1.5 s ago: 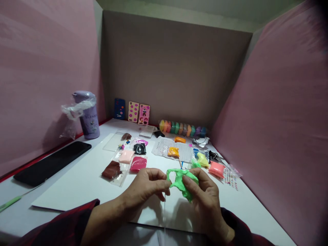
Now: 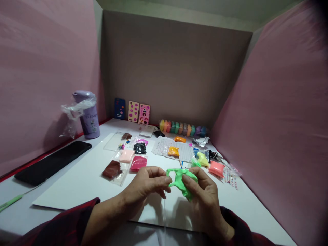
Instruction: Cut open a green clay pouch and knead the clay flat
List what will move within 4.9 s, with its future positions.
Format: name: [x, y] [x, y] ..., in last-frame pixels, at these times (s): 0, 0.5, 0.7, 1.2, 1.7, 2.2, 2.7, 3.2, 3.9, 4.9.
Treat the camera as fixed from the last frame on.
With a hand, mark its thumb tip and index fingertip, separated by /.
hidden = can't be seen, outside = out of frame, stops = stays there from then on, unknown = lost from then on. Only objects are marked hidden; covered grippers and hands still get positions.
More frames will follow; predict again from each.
left hand: [174, 179]/[169, 183] [174, 188]/[170, 185] [175, 190]/[169, 183] [175, 182]/[169, 187] [174, 178]/[168, 183] [177, 188]/[171, 184] [177, 181]/[171, 189] [176, 183]/[169, 187] [174, 188]/[170, 186] [171, 183]/[166, 187]
right hand: [186, 175]/[189, 177] [187, 174]/[189, 176] [187, 174]/[189, 176] [185, 175]/[188, 178] [185, 175]/[187, 177] [185, 175]/[188, 178] [185, 176]/[188, 178] [183, 178]/[187, 181] [183, 178]/[187, 181] [182, 181]/[186, 182]

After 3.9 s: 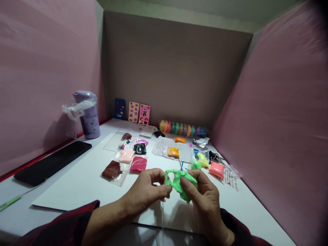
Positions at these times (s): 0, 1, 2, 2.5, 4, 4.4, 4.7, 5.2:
left hand: [174, 189]/[170, 187] [171, 184]/[166, 188] [173, 183]/[168, 187] [171, 178]/[167, 186] [171, 177]/[168, 183] [173, 180]/[169, 183] [173, 181]/[169, 185] [176, 185]/[171, 186]

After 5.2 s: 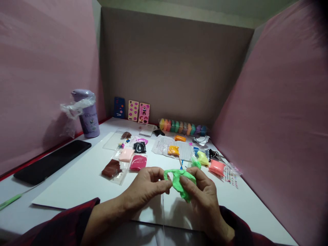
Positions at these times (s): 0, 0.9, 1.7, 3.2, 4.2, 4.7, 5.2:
bright green clay: [180, 182] [180, 183] [180, 180] [178, 174] [181, 173] [175, 175] [172, 177]
clear phone case: [177, 207] [177, 207] [178, 206] [173, 200] [174, 200] [172, 198] [171, 198]
left hand: [176, 184]/[171, 185] [170, 182]/[171, 186] [171, 185]/[171, 186] [173, 174]/[176, 186] [177, 178]/[183, 179] [178, 177]/[181, 171] [177, 176]/[178, 171]
right hand: [183, 177]/[185, 178] [182, 177]/[185, 179] [183, 173]/[184, 175] [188, 168]/[180, 168] [177, 176]/[177, 169] [172, 189]/[169, 169] [183, 168]/[181, 172]

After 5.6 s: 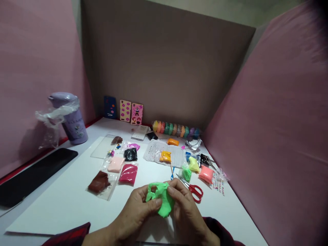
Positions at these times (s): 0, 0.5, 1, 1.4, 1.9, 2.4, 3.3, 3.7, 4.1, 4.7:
bright green clay: [162, 197] [160, 193] [158, 194] [161, 201] [162, 203] [164, 202] [163, 202] [164, 202] [166, 201] [170, 198]
clear phone case: [157, 222] [156, 222] [152, 220] [155, 224] [158, 228] [160, 227] [159, 225] [160, 226] [163, 225] [167, 222]
left hand: [167, 200]/[170, 191] [165, 196]/[167, 186] [161, 193]/[163, 180] [164, 195]/[162, 192] [167, 190]/[163, 196] [168, 208]/[167, 195] [164, 187]/[168, 197] [164, 191]/[167, 194] [166, 203]/[169, 190] [166, 207]/[171, 190]
right hand: [170, 186]/[173, 192] [165, 200]/[165, 185] [169, 207]/[156, 183] [166, 188]/[169, 195] [168, 190]/[168, 196] [170, 188]/[170, 194] [170, 187]/[170, 193] [171, 186]/[171, 192] [173, 184]/[173, 190] [177, 180]/[177, 186]

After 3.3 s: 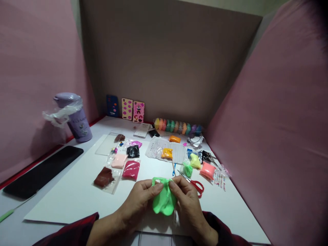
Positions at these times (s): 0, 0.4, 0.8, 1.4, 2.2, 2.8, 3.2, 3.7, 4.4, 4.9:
bright green clay: [164, 196] [165, 196] [167, 195] [170, 192] [164, 203] [168, 197] [162, 200] [160, 203] [160, 192] [160, 193]
clear phone case: [160, 217] [161, 218] [163, 217] [167, 214] [163, 222] [168, 219] [164, 220] [160, 222] [161, 215] [160, 215]
left hand: [164, 182]/[169, 191] [164, 186]/[168, 189] [167, 197]/[169, 185] [166, 201]/[172, 185] [168, 191]/[161, 193] [168, 210]/[167, 192] [165, 181]/[166, 190] [166, 182]/[168, 190] [163, 173]/[165, 178] [162, 173]/[166, 178]
right hand: [171, 182]/[171, 188] [172, 181]/[172, 187] [173, 179]/[173, 185] [177, 176]/[177, 182] [171, 184]/[171, 190] [173, 180]/[175, 187] [170, 180]/[169, 187] [165, 189]/[167, 185] [159, 209]/[159, 178] [172, 179]/[171, 187]

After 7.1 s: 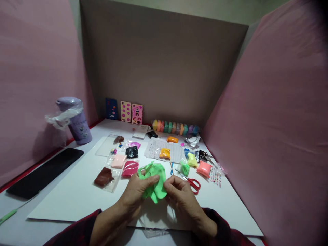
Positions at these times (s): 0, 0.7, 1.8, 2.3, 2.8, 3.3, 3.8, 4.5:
bright green clay: [153, 182] [154, 185] [161, 193] [161, 196] [170, 195] [175, 193] [177, 189] [178, 189]
clear phone case: [156, 203] [156, 207] [160, 211] [159, 209] [164, 209] [171, 210] [172, 209] [173, 209]
left hand: [163, 175]/[160, 171] [162, 178]/[160, 174] [168, 183]/[166, 178] [167, 181]/[167, 175] [171, 188]/[167, 193] [172, 196]/[173, 194] [171, 184]/[173, 195] [171, 202]/[169, 190]
right hand: [163, 182]/[168, 191] [162, 205]/[165, 191] [160, 217]/[151, 196] [165, 187]/[158, 179] [169, 181]/[165, 179] [173, 176]/[171, 175] [177, 172]/[176, 172] [179, 171]/[177, 172]

